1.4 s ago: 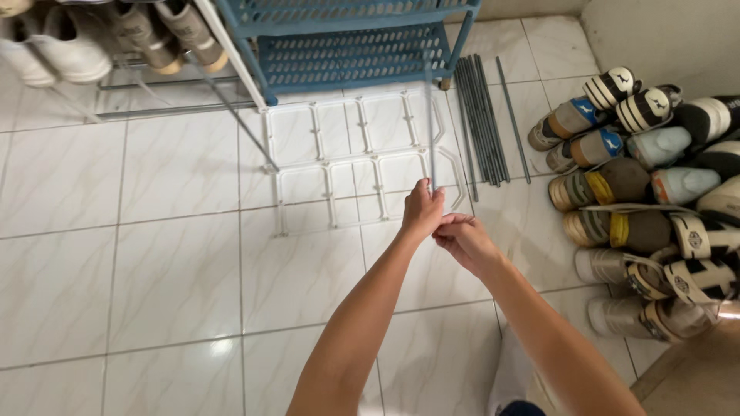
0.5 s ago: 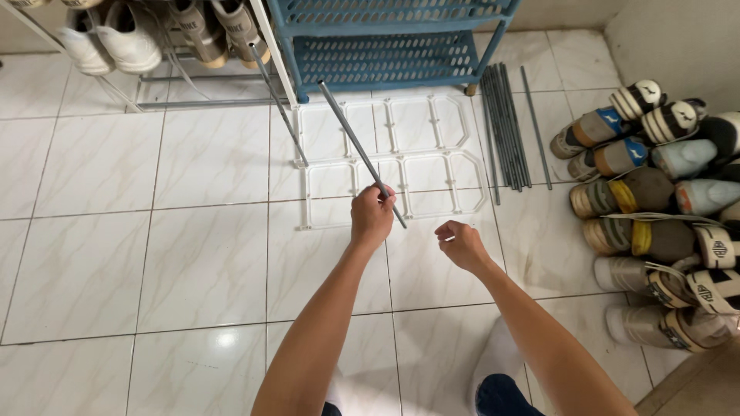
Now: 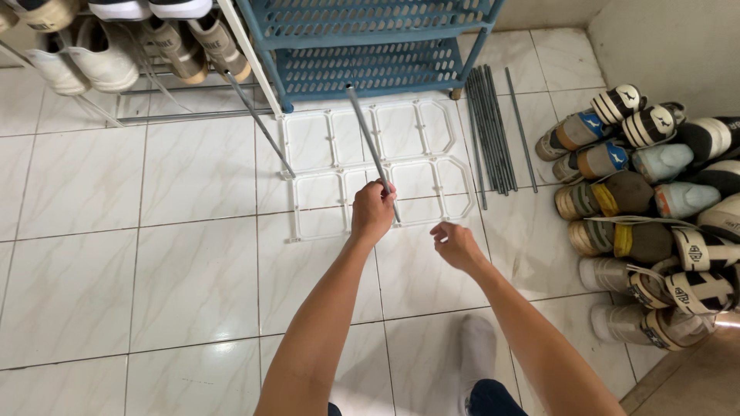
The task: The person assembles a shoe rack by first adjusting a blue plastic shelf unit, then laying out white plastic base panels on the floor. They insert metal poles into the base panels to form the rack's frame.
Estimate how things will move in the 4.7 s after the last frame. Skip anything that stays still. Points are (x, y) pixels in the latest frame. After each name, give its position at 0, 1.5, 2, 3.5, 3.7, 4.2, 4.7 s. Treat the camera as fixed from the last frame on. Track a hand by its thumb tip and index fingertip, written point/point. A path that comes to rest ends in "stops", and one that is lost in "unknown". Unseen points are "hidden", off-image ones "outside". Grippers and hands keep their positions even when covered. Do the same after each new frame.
gray metal pole: (375, 156) (328, 134) (323, 144) (334, 143) (329, 145) (344, 144) (345, 147)
left hand: (393, 194)/(392, 193) (339, 156)/(337, 150) (333, 155)/(333, 150) (332, 154)/(335, 148) (332, 158)/(335, 153) (335, 159)/(338, 149) (345, 161)/(339, 153)
right hand: (439, 243)/(435, 233) (394, 201)/(392, 178) (380, 225)/(377, 191) (352, 229)/(358, 181) stops

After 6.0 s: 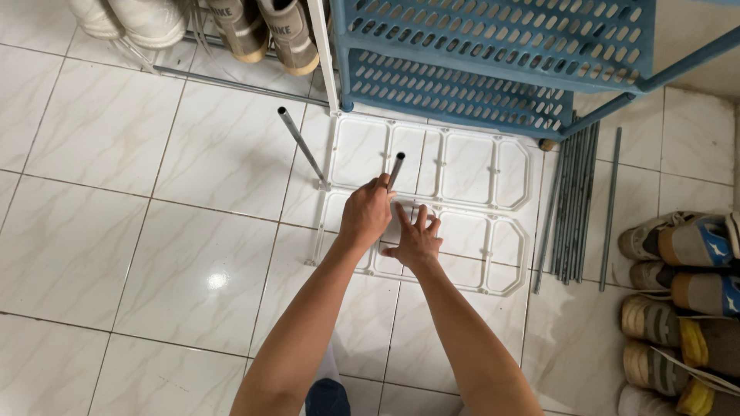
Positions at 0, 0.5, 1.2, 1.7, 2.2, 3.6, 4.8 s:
gray metal pole: (393, 176) (397, 173) (410, 185) (400, 168) (404, 185) (413, 169) (399, 157)
left hand: (390, 192)/(387, 183) (417, 187)/(404, 190) (420, 180)/(408, 196) (400, 181)/(398, 174) (393, 193)/(398, 188) (391, 189)/(402, 178) (398, 217)/(373, 196)
right hand: (383, 258)/(398, 204) (383, 260)/(403, 210) (385, 256)/(405, 214) (385, 258)/(400, 207) (385, 258)/(399, 204) (387, 259)/(402, 204) (473, 274)/(469, 234)

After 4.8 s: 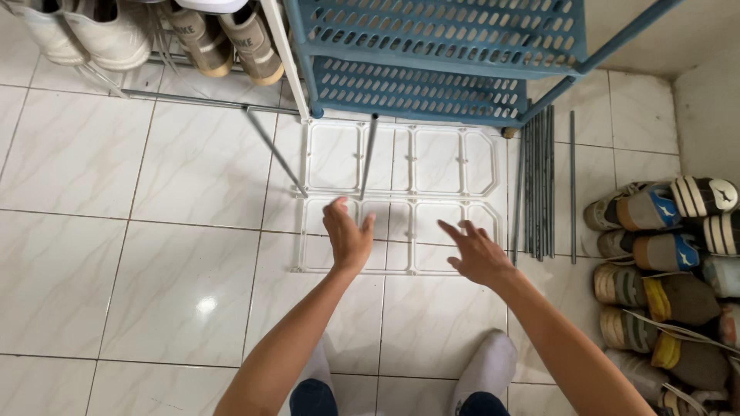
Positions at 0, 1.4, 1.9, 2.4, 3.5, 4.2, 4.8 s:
gray metal pole: (518, 194) (518, 194) (523, 189) (523, 189) (519, 190) (519, 182) (576, 222)
left hand: (374, 213)/(347, 195) (443, 272)/(417, 223) (443, 271)/(418, 223) (444, 270)/(417, 222) (444, 271)/(418, 223) (445, 269)/(420, 222) (444, 262)/(423, 221)
right hand: (450, 261)/(443, 224) (519, 258)/(523, 255) (515, 260)/(519, 258) (515, 262)/(521, 261) (515, 256)/(522, 253) (496, 247)/(491, 246) (450, 208)/(449, 206)

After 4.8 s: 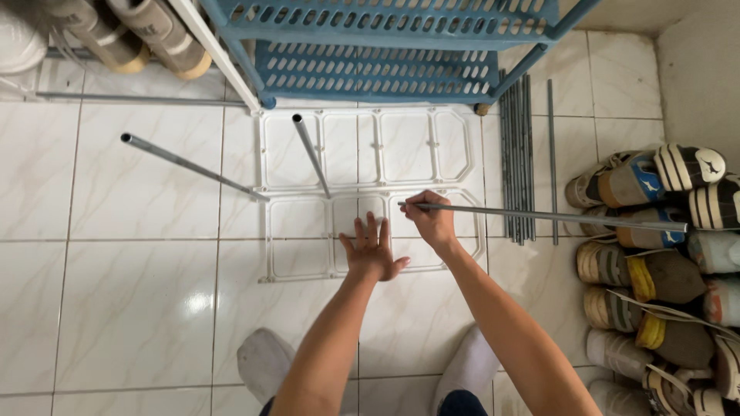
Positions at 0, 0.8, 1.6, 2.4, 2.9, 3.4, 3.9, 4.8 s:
gray metal pole: (541, 215) (508, 232) (478, 209) (462, 162) (445, 174) (435, 179) (416, 161) (408, 172)
left hand: (406, 264)/(383, 220) (329, 253)/(335, 221) (334, 261)/(339, 222) (335, 259)/(341, 220) (331, 260)/(339, 224) (331, 256)/(341, 223) (330, 254)/(339, 222) (333, 246)/(342, 220)
right hand: (409, 205)/(407, 203) (396, 214)/(399, 208) (392, 202)/(397, 201) (390, 196)/(391, 195) (384, 196)/(387, 195) (382, 197)/(386, 197) (383, 192)/(383, 187) (389, 193)/(384, 192)

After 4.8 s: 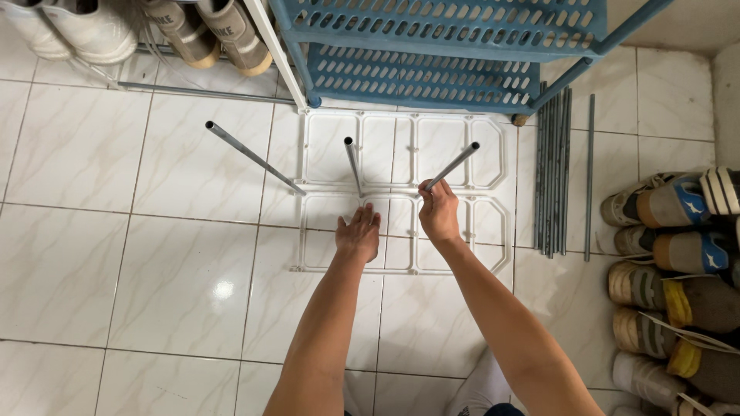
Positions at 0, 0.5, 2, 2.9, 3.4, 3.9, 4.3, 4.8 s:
left hand: (366, 237)/(376, 214) (370, 237)/(376, 214) (377, 240)/(374, 212) (371, 248)/(363, 227) (372, 250)/(363, 227) (378, 240)/(367, 212) (416, 247)/(418, 223) (465, 277)/(479, 247)
right hand: (426, 189)/(422, 187) (426, 187)/(422, 184) (422, 181)/(424, 174) (425, 187)/(423, 187) (423, 184)/(422, 185) (438, 205)/(441, 180) (500, 223)/(501, 206) (538, 243)/(536, 234)

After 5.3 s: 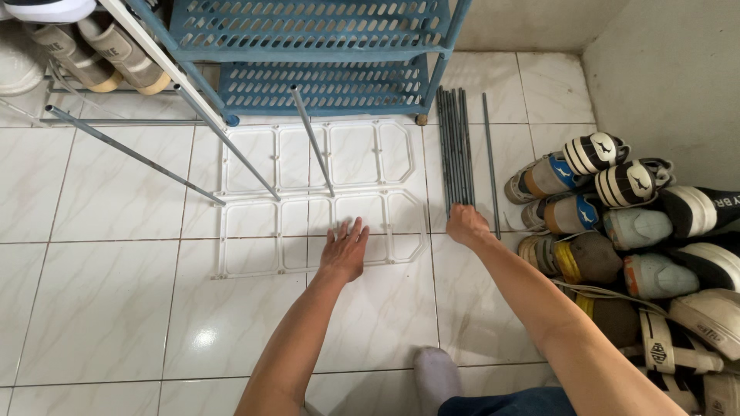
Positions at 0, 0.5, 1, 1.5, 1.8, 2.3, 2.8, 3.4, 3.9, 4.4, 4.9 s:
gray metal pole: (445, 154) (441, 160) (429, 182) (462, 91) (380, 92) (376, 145) (462, 124) (457, 151) (451, 152) (438, 140) (436, 135)
left hand: (351, 257)/(366, 227) (345, 260)/(357, 228) (361, 250)/(365, 220) (416, 191)/(413, 177) (402, 181)/(398, 175) (380, 200)/(373, 196) (356, 232)/(360, 220) (339, 256)/(339, 221) stops
right hand: (457, 219)/(458, 217) (437, 227)/(445, 224) (419, 240)/(421, 243) (402, 214)/(402, 210) (408, 216)/(410, 208) (381, 207)/(376, 203) (396, 192)/(393, 190) (398, 189)/(397, 187) (402, 188)/(399, 187) stops

